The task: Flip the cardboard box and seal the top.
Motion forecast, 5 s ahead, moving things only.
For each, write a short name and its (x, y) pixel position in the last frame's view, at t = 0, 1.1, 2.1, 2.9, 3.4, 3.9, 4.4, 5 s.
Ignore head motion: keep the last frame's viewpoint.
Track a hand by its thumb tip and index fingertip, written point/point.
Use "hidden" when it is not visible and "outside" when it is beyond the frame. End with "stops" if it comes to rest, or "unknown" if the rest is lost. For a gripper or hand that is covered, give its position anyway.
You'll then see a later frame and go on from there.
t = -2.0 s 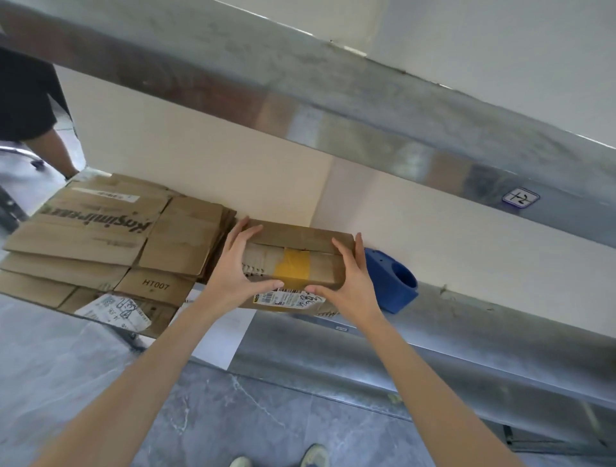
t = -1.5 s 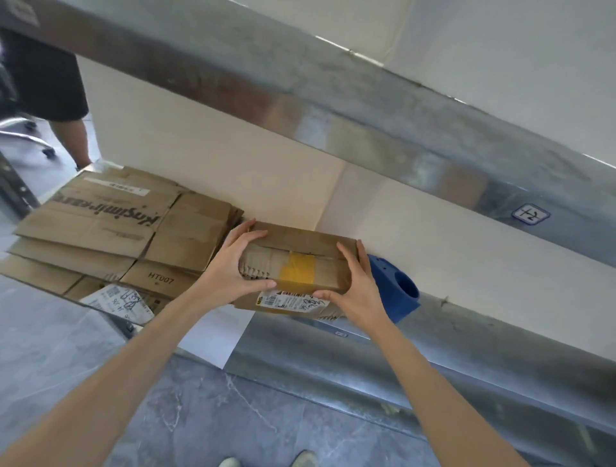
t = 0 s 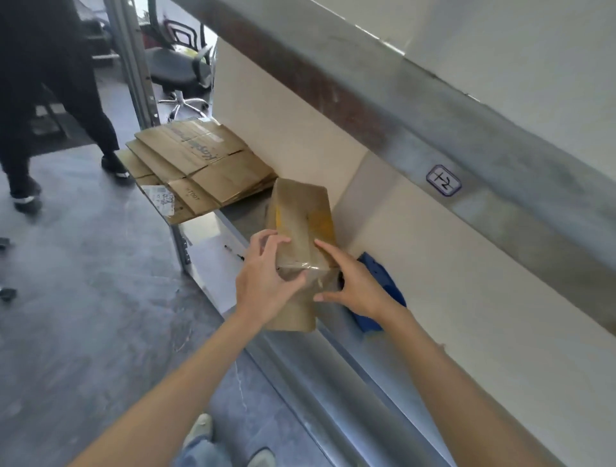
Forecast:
small cardboard box with yellow tape: (300, 250) (308, 235) (308, 235) (308, 235) (308, 235) (308, 235) (308, 235) (305, 230)
blue tape dispenser: (381, 289) (364, 292) (383, 293) (386, 292) (395, 297) (387, 295) (385, 290) (388, 289)
left hand: (308, 272)/(290, 241) (288, 282)/(273, 236) (303, 270)/(294, 235) (333, 261)/(351, 260) (287, 264)/(296, 254) (295, 260)/(304, 235) (298, 258)/(305, 241) (298, 247)/(299, 243)
right hand: (312, 296)/(315, 240) (364, 281)/(372, 258) (378, 292)/(391, 258) (371, 313)/(380, 260) (385, 308)/(397, 263) (379, 308)/(388, 261) (378, 302)/(386, 256) (381, 301)/(390, 254)

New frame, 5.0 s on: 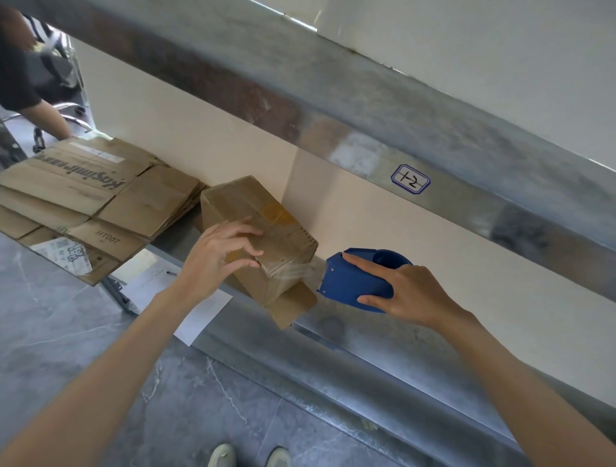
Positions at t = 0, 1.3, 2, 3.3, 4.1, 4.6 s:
small cardboard box with yellow tape: (261, 245) (260, 243) (246, 256) stops
blue tape dispenser: (362, 279) (356, 275) (334, 287) (357, 280) (335, 259) (322, 262)
left hand: (260, 265)/(258, 260) (265, 275)/(261, 250) (251, 293)/(254, 255) (243, 296)/(246, 261) stops
right hand: (358, 292)/(355, 246) (355, 285)/(347, 240) (324, 293)/(309, 247) (344, 296)/(327, 261) (315, 273)/(300, 240) (313, 269)/(311, 238)

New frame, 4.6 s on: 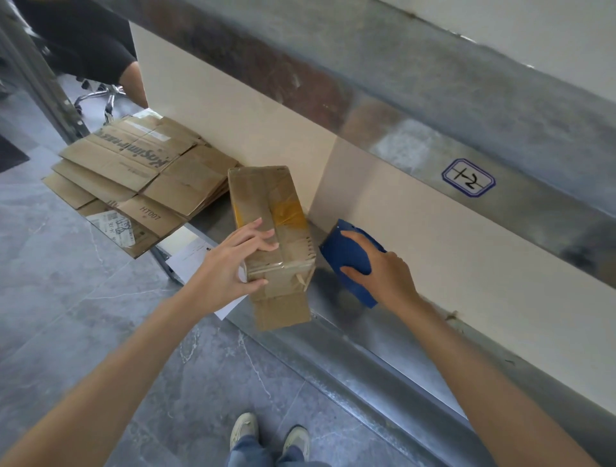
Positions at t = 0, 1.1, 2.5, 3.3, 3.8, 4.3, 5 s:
blue tape dispenser: (352, 261) (356, 277) (370, 277) stops
left hand: (269, 282)/(275, 247) (272, 282)/(275, 245) (257, 261)/(269, 242) (241, 266)/(267, 242) (273, 263)/(269, 244) (271, 274)/(266, 243) (273, 286)/(271, 235)
right hand: (344, 264)/(345, 230) (352, 285)/(366, 246) (297, 252)/(294, 241) (318, 254)/(298, 236) (285, 260)/(298, 246) (292, 274)/(299, 242) (319, 261)/(302, 234)

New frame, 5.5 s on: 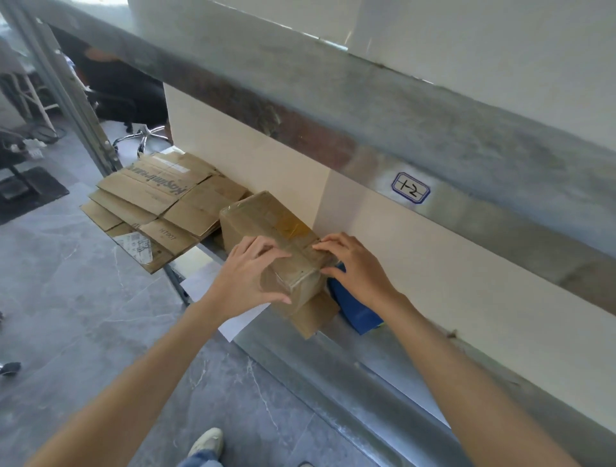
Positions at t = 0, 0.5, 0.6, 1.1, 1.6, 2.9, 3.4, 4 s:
small cardboard box with yellow tape: (279, 255) (266, 249) (266, 247) (266, 247) (265, 244) (272, 245) (271, 245) (277, 247)
left hand: (293, 300)/(287, 256) (244, 242)/(247, 202) (241, 241)/(242, 203) (225, 238)/(235, 213) (238, 242)/(245, 206) (255, 253)/(258, 199) (241, 251)/(243, 201) (234, 268)/(232, 222)
right hand: (322, 269)/(314, 245) (312, 287)/(318, 245) (307, 294)/(319, 248) (300, 285)/(319, 251) (275, 273)/(324, 231) (279, 273)/(329, 229) (284, 278)/(331, 241) (295, 293)/(333, 257)

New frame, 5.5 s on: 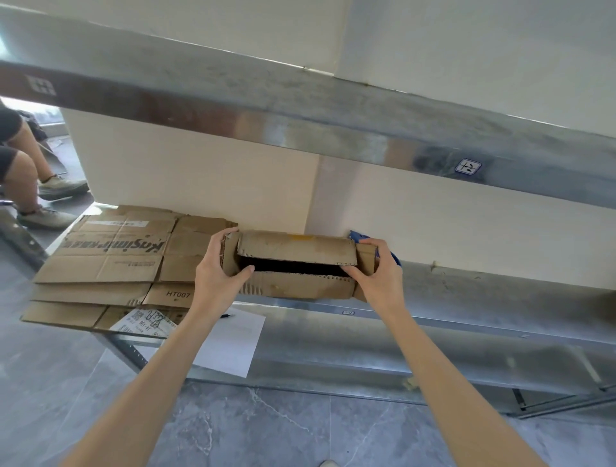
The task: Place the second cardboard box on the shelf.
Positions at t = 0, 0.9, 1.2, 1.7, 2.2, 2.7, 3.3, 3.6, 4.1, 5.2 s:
small cardboard box with yellow tape: (297, 265) (290, 259) (295, 245) (386, 238) (593, 281) outside outside outside outside hidden
left hand: (252, 268)/(237, 230) (259, 293)/(233, 233) (265, 261)/(236, 211) (354, 252)/(332, 200) (554, 288)/(524, 233) outside outside outside outside (360, 285)/(323, 247)
right hand: (344, 265)/(360, 243) (331, 248)/(352, 225) (337, 247)/(355, 217) (431, 244)/(445, 215) outside outside outside outside outside (408, 255)/(397, 217)

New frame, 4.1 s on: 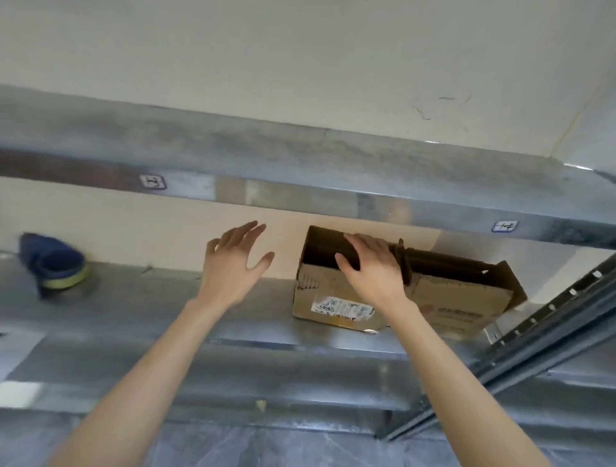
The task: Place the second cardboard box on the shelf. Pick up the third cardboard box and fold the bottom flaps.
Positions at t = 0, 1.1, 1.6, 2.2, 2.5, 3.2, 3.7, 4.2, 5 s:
left hand: (271, 251)/(261, 228) outside outside outside outside outside outside outside outside
right hand: (340, 254)/(348, 234) outside outside outside outside outside outside outside outside

